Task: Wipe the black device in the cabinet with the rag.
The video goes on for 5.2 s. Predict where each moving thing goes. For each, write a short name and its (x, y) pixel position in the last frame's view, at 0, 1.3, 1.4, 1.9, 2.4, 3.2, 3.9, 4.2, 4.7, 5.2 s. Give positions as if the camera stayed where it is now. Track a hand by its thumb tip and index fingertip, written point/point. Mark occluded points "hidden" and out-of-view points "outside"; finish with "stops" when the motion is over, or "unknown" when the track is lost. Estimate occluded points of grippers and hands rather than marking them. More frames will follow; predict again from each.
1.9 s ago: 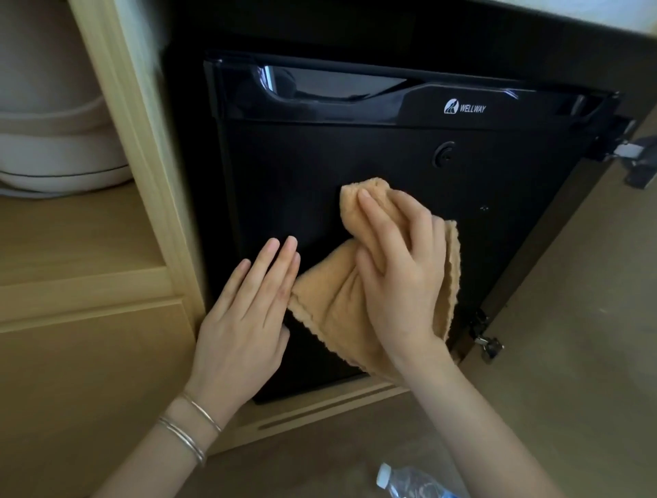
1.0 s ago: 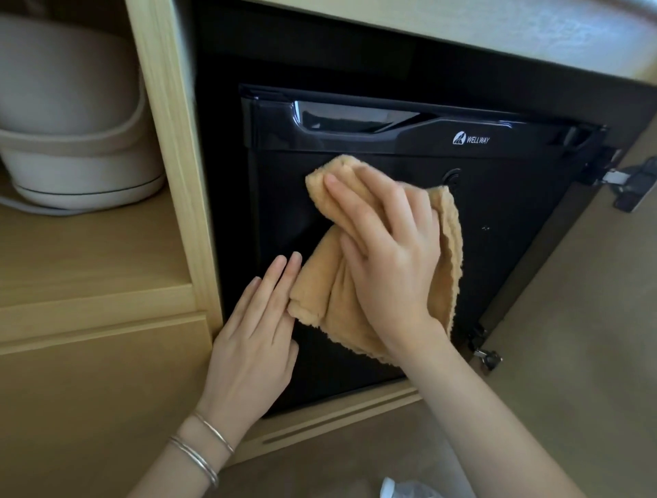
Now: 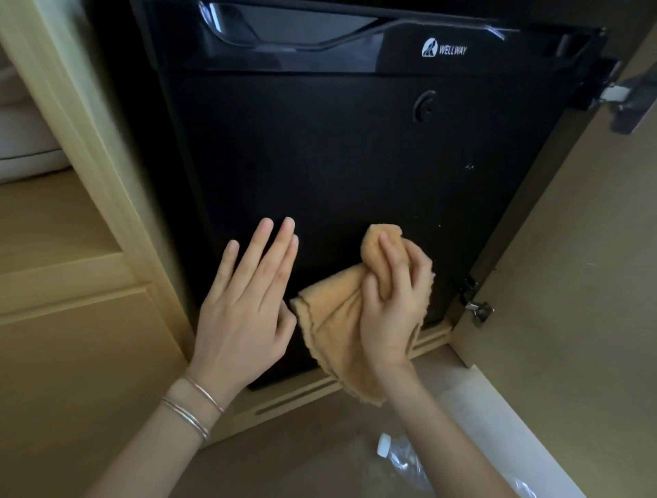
tan cloth rag: (359, 313) (334, 385) (352, 367) (385, 357) (429, 312) (464, 241) (482, 241) (471, 231) (499, 201) (446, 233)
left hand: (277, 291)/(287, 226) (283, 313)/(306, 260) (282, 314)/(306, 261) (306, 314)/(320, 260) (357, 268)/(374, 213) (373, 250)/(391, 198) (370, 245)/(388, 195) (371, 247)/(389, 196) (370, 249)/(388, 198) (294, 272)/(303, 211)
right hand: (376, 269)/(389, 234) (334, 347)/(331, 320) (347, 334)/(341, 310) (388, 324)/(387, 291) (429, 275)/(430, 241) (469, 204)/(478, 163) (493, 200)/(496, 163) (481, 189)/(489, 153) (537, 142)/(559, 102) (458, 181)/(476, 137)

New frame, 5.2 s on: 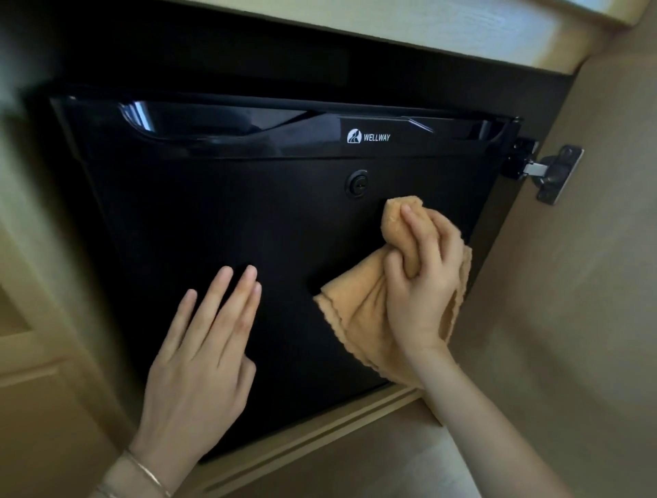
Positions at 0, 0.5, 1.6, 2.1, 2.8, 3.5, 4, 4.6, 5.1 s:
tan cloth rag: (390, 296) (304, 324) (287, 397) (352, 456) (280, 460) (327, 455) (343, 420) (333, 392) (392, 339)
left hand: (236, 338)/(247, 275) (192, 381)/(198, 315) (196, 371)/(207, 303) (209, 373)/(221, 309) (214, 393)/(233, 330) (243, 404)/(269, 342) (280, 389)/(300, 335) (245, 390)/(265, 333) (250, 393)/(267, 336)
right hand: (400, 245)/(412, 207) (299, 272)/(289, 238) (293, 351)/(285, 317) (359, 410)/(359, 377) (289, 420)/(286, 392) (330, 410)/(323, 383) (348, 386)/(347, 356) (339, 358)/(336, 325) (411, 295)/(419, 266)

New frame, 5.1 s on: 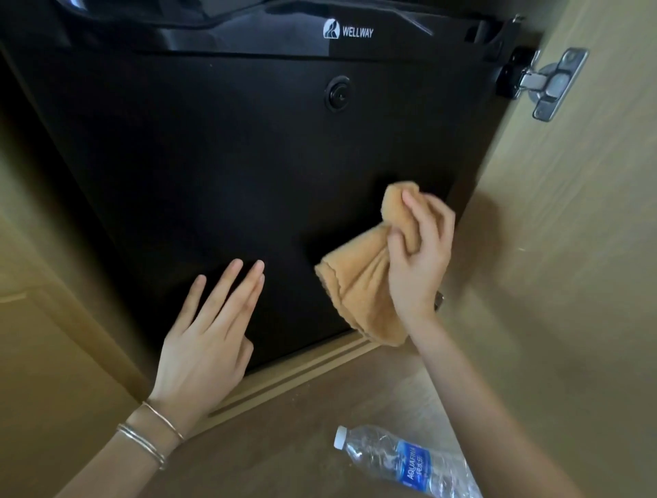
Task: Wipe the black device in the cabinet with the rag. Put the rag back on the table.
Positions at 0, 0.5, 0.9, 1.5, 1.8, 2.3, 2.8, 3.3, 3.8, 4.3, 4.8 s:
tan cloth rag: (378, 269) (338, 327) (339, 297) (339, 355) (419, 391) hidden hidden hidden hidden hidden hidden
left hand: (239, 325)/(253, 270) (216, 328)/(225, 267) (208, 327)/(213, 265) (192, 321)/(197, 254) (236, 340)/(245, 290) unknown
right hand: (398, 224)/(405, 194) (314, 321)/(290, 300) (331, 261)/(320, 222) (307, 338)/(282, 316) (384, 351)/(365, 315) outside unknown

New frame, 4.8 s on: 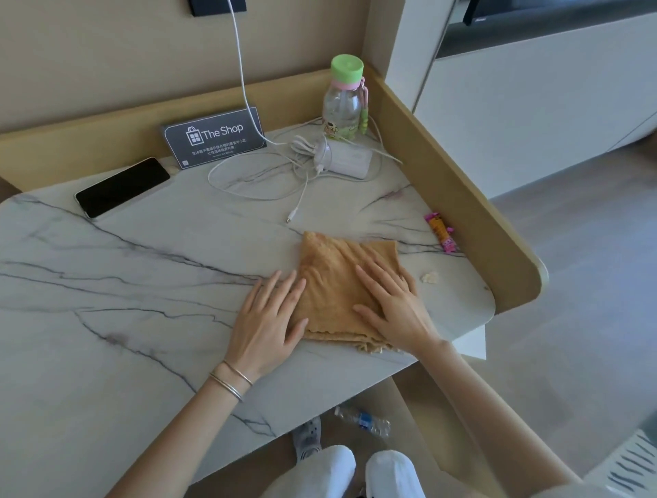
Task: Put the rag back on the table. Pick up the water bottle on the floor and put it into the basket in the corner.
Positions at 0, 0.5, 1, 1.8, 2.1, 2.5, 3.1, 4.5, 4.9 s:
tan cloth rag: (347, 291) (335, 273) (335, 273) (335, 273) (335, 273) (335, 273) (335, 273) (335, 273) hidden
clear plastic water bottle with blue label: (363, 420) (363, 420) (363, 420) (363, 420) (363, 420) (361, 424) (395, 460) outside outside
left hand: (304, 316)/(298, 282) (389, 430)/(373, 380) outside/(400, 486) (344, 463)/(336, 436) (333, 439)/(327, 418) (329, 433)/(325, 415) (348, 469)/(341, 439) outside outside
right hand: (356, 300)/(358, 264) (473, 435)/(473, 385) outside/(519, 493) (387, 463)/(388, 440) (364, 442)/(365, 422) (356, 440)/(357, 418) (387, 472)/(387, 440) outside outside

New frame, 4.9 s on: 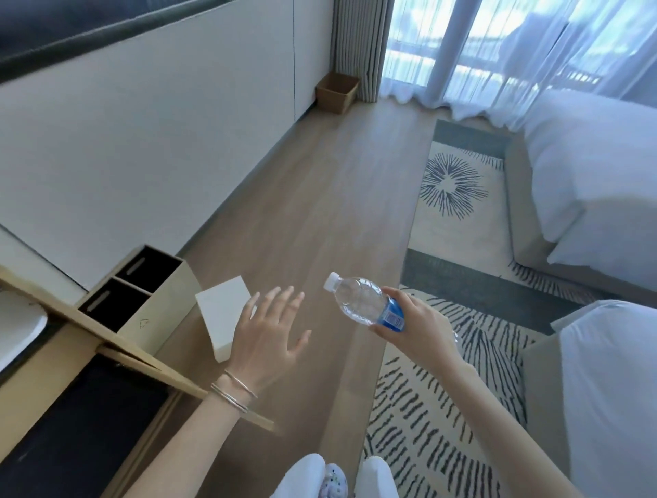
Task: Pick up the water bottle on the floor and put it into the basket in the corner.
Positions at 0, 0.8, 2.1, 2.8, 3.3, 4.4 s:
clear plastic water bottle with blue label: (390, 312) (422, 211) (435, 105) (406, 66) (403, 59) (390, 23)
left hand: (305, 329)/(296, 299) (355, 216)/(347, 200) (389, 109)/(382, 102) (367, 65)/(363, 60) (369, 57)/(365, 53) (361, 20)/(358, 19)
right hand: (369, 323)/(382, 286) (406, 214)/(418, 194) (425, 105)/(433, 95) (397, 66)/(405, 58) (395, 59)/(401, 52) (383, 22)/(388, 18)

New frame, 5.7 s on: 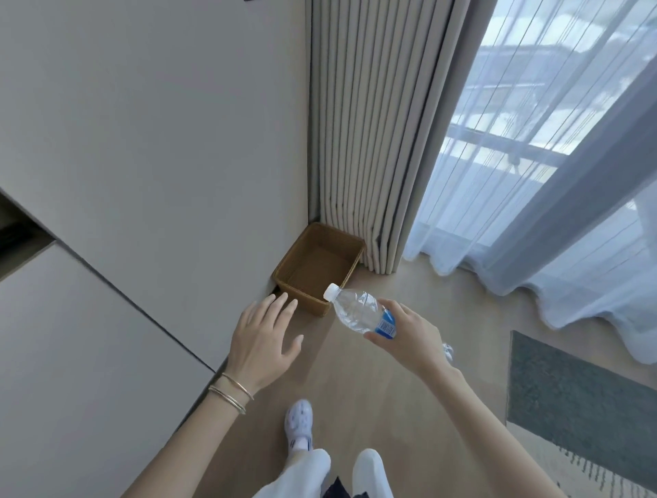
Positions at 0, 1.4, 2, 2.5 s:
clear plastic water bottle with blue label: (386, 323) (316, 253) (313, 288) (309, 291)
left hand: (297, 335)/(290, 308) (295, 268)/(291, 263) (293, 287)/(289, 280) (293, 284)/(290, 277)
right hand: (365, 327)/(377, 298) (309, 254)/(315, 244) (308, 290)/(312, 281) (308, 292)/(309, 279)

